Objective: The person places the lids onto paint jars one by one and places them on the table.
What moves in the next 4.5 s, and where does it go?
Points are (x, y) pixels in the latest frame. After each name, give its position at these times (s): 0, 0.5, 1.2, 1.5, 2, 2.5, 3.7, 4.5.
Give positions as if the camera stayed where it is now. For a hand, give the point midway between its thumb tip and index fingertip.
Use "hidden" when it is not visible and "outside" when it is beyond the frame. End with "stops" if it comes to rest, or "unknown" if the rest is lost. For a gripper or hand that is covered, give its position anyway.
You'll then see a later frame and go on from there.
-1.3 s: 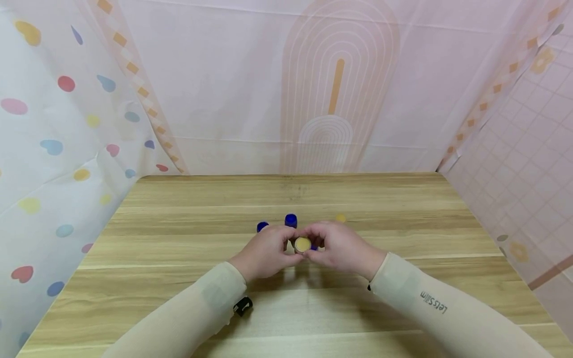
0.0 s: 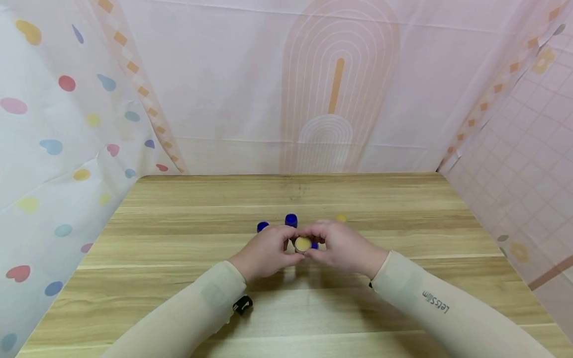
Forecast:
small yellow paint jar: (302, 247) (303, 248) (303, 246) (309, 241) (326, 231) (354, 219) (357, 223) hidden
yellow jar lid: (304, 244) (303, 245) (304, 243) (310, 237) (326, 226) (355, 214) (358, 218) hidden
left hand: (291, 251) (292, 251) (293, 248) (293, 243) (281, 232) (253, 224) (241, 224) (247, 228)
right hand: (288, 246) (288, 247) (289, 246) (295, 244) (312, 230) (341, 217) (345, 218) (328, 226)

